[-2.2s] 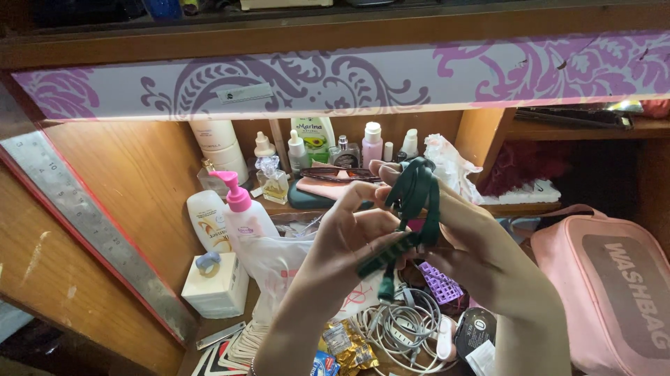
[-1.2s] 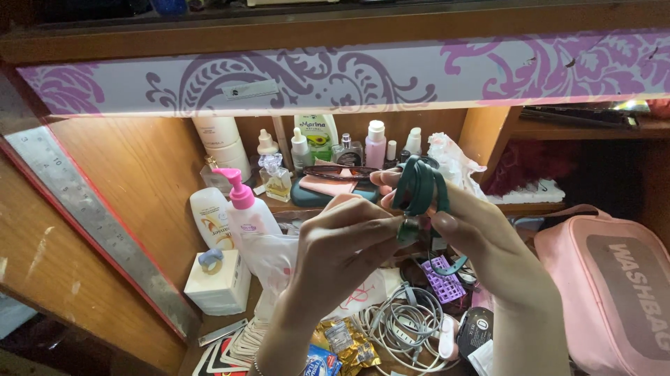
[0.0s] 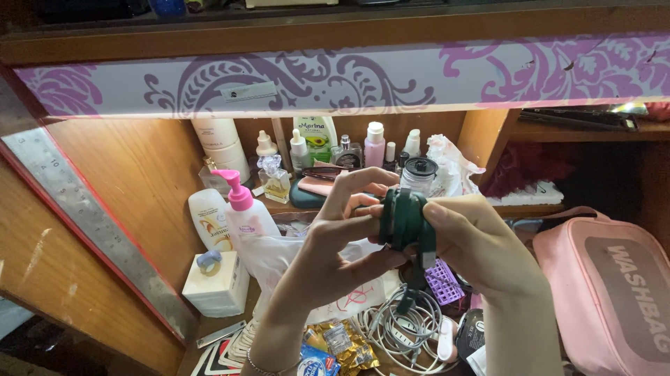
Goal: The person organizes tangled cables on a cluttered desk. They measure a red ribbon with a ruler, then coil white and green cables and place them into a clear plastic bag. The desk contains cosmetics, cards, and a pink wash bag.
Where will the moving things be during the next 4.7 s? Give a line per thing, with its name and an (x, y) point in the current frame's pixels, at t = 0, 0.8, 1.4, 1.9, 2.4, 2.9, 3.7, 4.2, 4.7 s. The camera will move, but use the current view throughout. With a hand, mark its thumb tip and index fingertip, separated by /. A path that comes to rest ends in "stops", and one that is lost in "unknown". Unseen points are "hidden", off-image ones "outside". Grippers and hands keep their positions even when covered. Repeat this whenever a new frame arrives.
dark green cable: (405, 221) (408, 207) (375, 196) (359, 200) (364, 193) (359, 194) (359, 196) (365, 194) (369, 211)
left hand: (408, 253)/(402, 240) (418, 237)/(424, 231) (369, 195)/(391, 177) (345, 186)/(369, 176) (352, 190)/(365, 167) (349, 197)/(361, 183) (338, 191)/(356, 193) (355, 183)/(366, 167) (343, 222)/(337, 207)
right hand: (433, 207)/(431, 241) (425, 203)/(439, 233) (393, 212)/(382, 189) (375, 247)/(362, 170) (377, 192)/(380, 168) (376, 190)/(374, 189) (368, 220)/(354, 178) (362, 216)/(368, 179) (385, 235)/(384, 194)

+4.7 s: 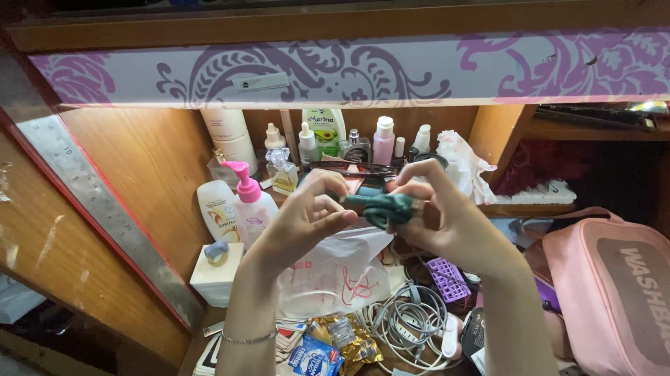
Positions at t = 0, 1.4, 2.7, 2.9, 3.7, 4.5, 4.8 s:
dark green cable: (381, 207) (385, 210) (371, 231) (371, 236) (377, 241) (377, 190) (378, 193)
left hand: (355, 218)/(348, 202) (379, 211)/(396, 188) (382, 235)/(375, 222) (390, 244)/(380, 232) (395, 249)/(390, 209) (331, 218)/(329, 216) (336, 226)/(335, 228)
right hand: (396, 232)/(397, 191) (394, 212)/(407, 193) (410, 185)/(417, 185) (397, 189)/(408, 189) (382, 208)/(391, 206) (390, 200)/(388, 178) (388, 205)/(380, 182)

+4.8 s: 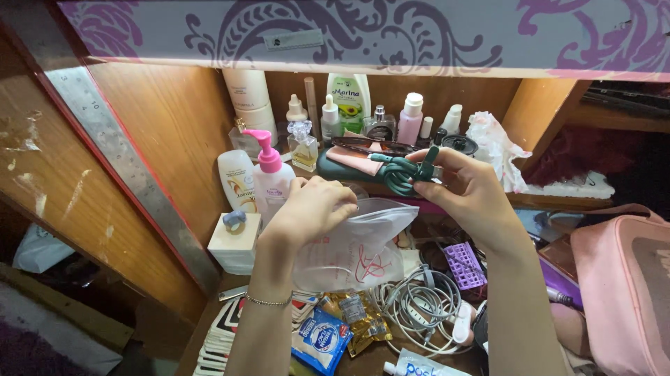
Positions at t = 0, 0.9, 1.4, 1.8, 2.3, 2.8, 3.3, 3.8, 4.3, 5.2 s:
gray cable: (424, 298) (424, 298) (424, 298) (425, 301) (434, 273) (464, 263) (417, 251) (399, 267) (385, 274) (398, 266)
clear plastic bag with red print: (343, 248) (338, 250) (346, 249) (352, 265) (340, 272) (346, 252) stops
left hand: (355, 205)/(354, 208) (349, 227)/(358, 226) (364, 210)/(360, 210) (385, 211)/(373, 218) (378, 214)/(367, 219) (459, 268)/(423, 255) (406, 227)/(411, 224) (395, 232)/(371, 239) (423, 200)/(444, 202) (418, 257)/(412, 268)
right hand: (414, 186)/(408, 162) (359, 208)/(355, 224) (449, 201)/(441, 173) (425, 305)/(431, 290) (438, 287)/(436, 290) (486, 252)/(472, 262) (455, 272)/(441, 229) (416, 245)/(420, 256) (427, 220)/(427, 254) (441, 220)/(411, 200)

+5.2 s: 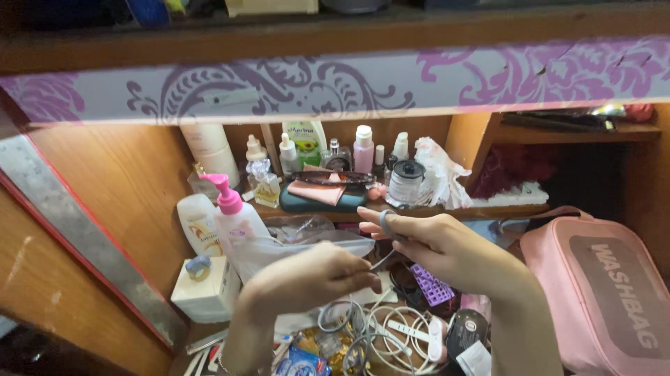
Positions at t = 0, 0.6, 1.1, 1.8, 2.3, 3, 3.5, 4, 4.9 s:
gray cable: (359, 292) (342, 311) (342, 313) (358, 294) (387, 244) (346, 256) (354, 244) (388, 289) (467, 188)
left hand: (375, 280)/(373, 291) (360, 267)/(354, 279) (367, 265)/(358, 275) (375, 240)/(370, 264) (380, 287)/(398, 293) (355, 271)/(380, 289) (344, 248)/(342, 273) (361, 299)/(357, 310) (370, 286)/(368, 312)
right hand: (390, 243)/(363, 227) (371, 291)/(381, 314) (379, 294)/(404, 316) (455, 249)/(392, 184) (417, 215)/(412, 147) (364, 249)/(333, 215) (369, 257)/(391, 282) (421, 297)/(432, 315) (538, 239)/(502, 159)

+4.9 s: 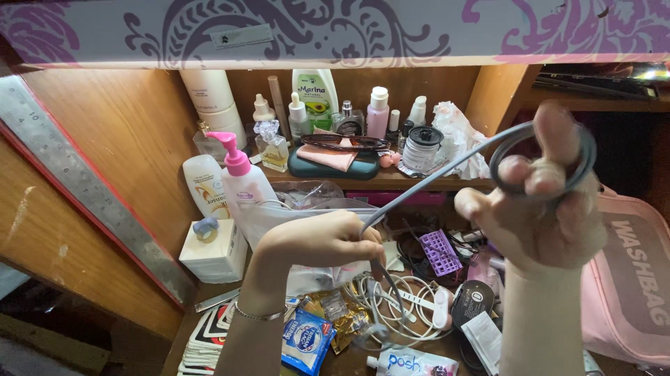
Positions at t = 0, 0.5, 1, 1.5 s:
gray cable: (502, 146) (506, 128) (404, 183) (355, 209)
left hand: (383, 252)/(379, 278) (373, 243)/(401, 241) (382, 279)/(408, 270) (351, 259)/(372, 252)
right hand: (580, 203)/(545, 114) (493, 152)/(515, 74) (412, 199)/(380, 151) (382, 243)/(375, 249)

